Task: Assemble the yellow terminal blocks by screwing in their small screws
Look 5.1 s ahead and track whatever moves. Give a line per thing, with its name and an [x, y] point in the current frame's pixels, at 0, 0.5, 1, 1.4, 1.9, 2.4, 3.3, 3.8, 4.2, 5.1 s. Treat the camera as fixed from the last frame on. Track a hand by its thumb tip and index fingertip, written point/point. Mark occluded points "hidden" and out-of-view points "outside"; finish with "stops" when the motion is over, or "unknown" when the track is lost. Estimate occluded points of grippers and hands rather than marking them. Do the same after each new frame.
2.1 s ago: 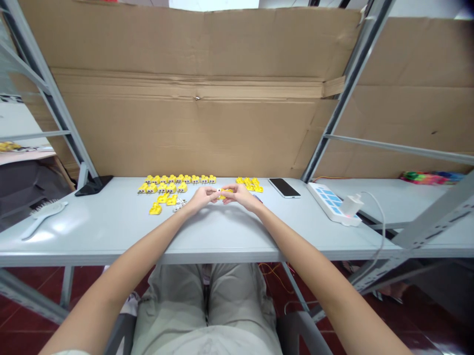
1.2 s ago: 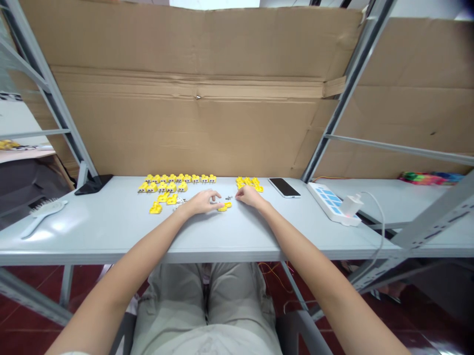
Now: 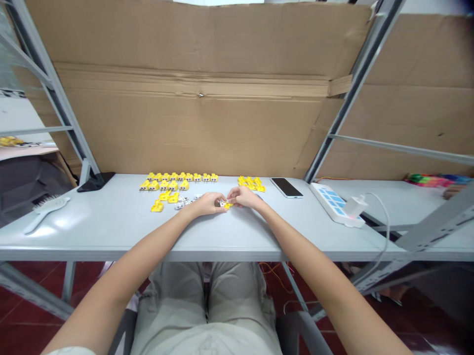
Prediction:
small purple and red screwdriver: [259, 197] [259, 197] [259, 197] [257, 196] [246, 185] [244, 184] [243, 184] stops
right hand: [230, 202]/[228, 201] [229, 202]/[226, 202] [230, 201]/[226, 201] [257, 203]/[254, 198] [245, 181]/[249, 174] [245, 179]/[250, 173] [245, 178]/[250, 172] [243, 174]/[250, 169] [240, 176]/[247, 171] [239, 176]/[246, 172]

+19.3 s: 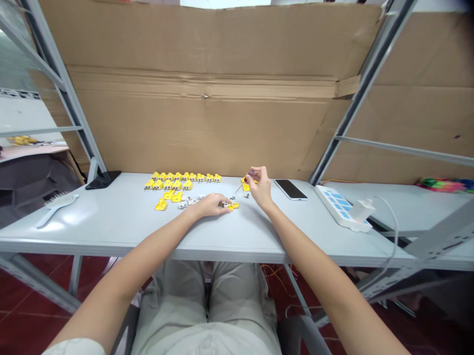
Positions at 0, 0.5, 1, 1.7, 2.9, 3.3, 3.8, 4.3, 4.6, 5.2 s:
small purple and red screwdriver: [244, 181] [243, 183] [245, 181] [240, 184] [237, 188] stops
right hand: [245, 175]/[250, 171] [242, 177]/[246, 174] [245, 174]/[252, 170] [240, 176]/[248, 172] [232, 179]/[236, 173] [236, 178]/[240, 173] [235, 178]/[241, 173] [234, 179]/[239, 172] [234, 179]/[239, 173] [233, 179]/[235, 172]

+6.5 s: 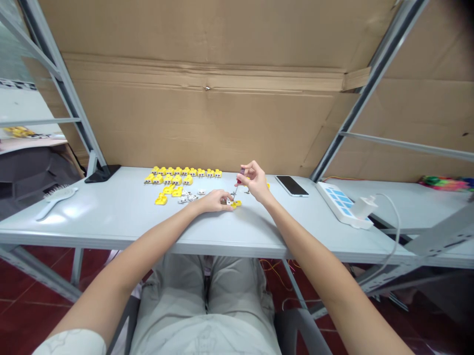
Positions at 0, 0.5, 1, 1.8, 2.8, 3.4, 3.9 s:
small purple and red screwdriver: [238, 182] [239, 182] [238, 182] [256, 183] hidden hidden hidden
yellow plastic terminal block cover: hidden hidden [168, 190] [168, 190] [171, 189] [216, 175] [234, 189]
left hand: [234, 210]/[233, 202] [233, 210]/[233, 202] [234, 210]/[233, 202] [232, 210]/[232, 200] [173, 191]/[174, 192] [216, 178]/[216, 178] [232, 191]/[233, 192]
right hand: [236, 174]/[242, 170] [237, 174]/[245, 170] [237, 174]/[236, 167] [253, 187]/[253, 183] [254, 187]/[255, 181] [235, 176]/[236, 181] [232, 189]/[234, 191]

